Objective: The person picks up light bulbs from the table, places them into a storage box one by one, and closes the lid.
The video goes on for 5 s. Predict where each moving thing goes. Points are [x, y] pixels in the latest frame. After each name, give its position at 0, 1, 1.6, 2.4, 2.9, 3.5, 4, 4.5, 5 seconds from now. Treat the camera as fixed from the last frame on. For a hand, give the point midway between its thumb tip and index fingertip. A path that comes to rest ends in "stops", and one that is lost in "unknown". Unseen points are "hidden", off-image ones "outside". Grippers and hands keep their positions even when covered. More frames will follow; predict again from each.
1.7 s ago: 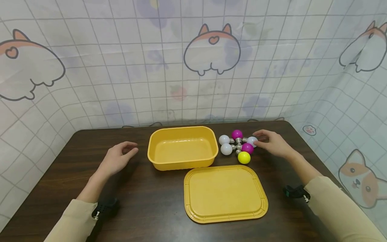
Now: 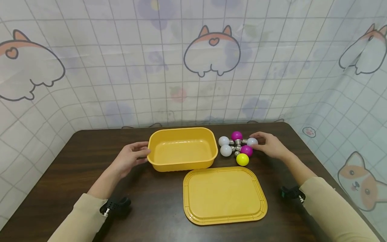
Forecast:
white light bulb: [252, 143] [254, 143] [255, 140] [251, 134] [244, 132] [234, 130] [225, 131] [216, 131] [209, 130]
right hand: [247, 140] [250, 140] [251, 138] [247, 133] [241, 131] [232, 130] [223, 129] [214, 130] [207, 129]

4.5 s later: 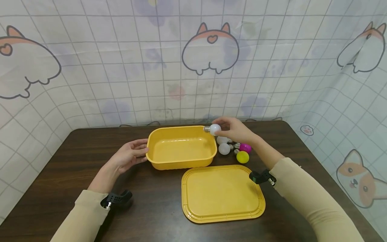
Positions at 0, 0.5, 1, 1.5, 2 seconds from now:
white light bulb: [214, 130] [207, 129] [201, 129] [196, 129] [191, 134]
right hand: [212, 128] [206, 128] [199, 128] [195, 128] [190, 133]

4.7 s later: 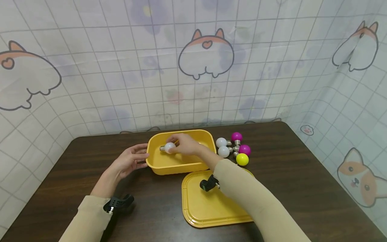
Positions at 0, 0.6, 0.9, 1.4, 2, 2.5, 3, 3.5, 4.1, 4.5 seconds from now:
right hand: [168, 146] [166, 146] [166, 146] [170, 145] [173, 146] [175, 143] [180, 141] [186, 137] [193, 135] [199, 133]

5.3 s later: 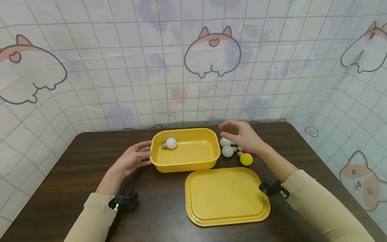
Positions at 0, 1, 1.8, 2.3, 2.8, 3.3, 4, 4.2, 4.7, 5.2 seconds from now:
right hand: [219, 131] [238, 134] [246, 138] [247, 143] [245, 145] [244, 145] [243, 145] [243, 145] [244, 144] [247, 141]

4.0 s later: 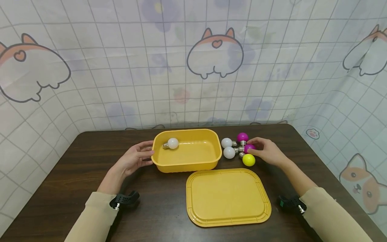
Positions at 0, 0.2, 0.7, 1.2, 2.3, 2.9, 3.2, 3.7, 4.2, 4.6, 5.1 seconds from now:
magenta light bulb: [249, 149] [248, 149] [250, 148] [252, 146] [252, 139] [247, 136] [243, 135] [238, 134] [233, 134] [228, 133] [222, 132]
right hand: [245, 146] [245, 146] [246, 145] [248, 142] [248, 135] [244, 133] [239, 132] [234, 131] [230, 131] [225, 130] [219, 129]

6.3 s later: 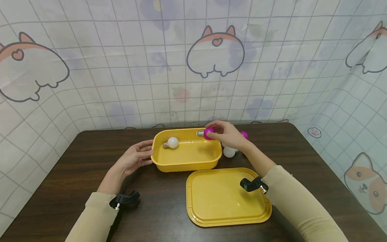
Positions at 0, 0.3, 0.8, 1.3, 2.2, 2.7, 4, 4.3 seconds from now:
magenta light bulb: [208, 134] [205, 135] [198, 136] [195, 139] [189, 143] [187, 146] [180, 149] [177, 150]
right hand: [206, 131] [202, 133] [196, 134] [193, 136] [188, 140] [185, 143] [178, 145] [175, 146]

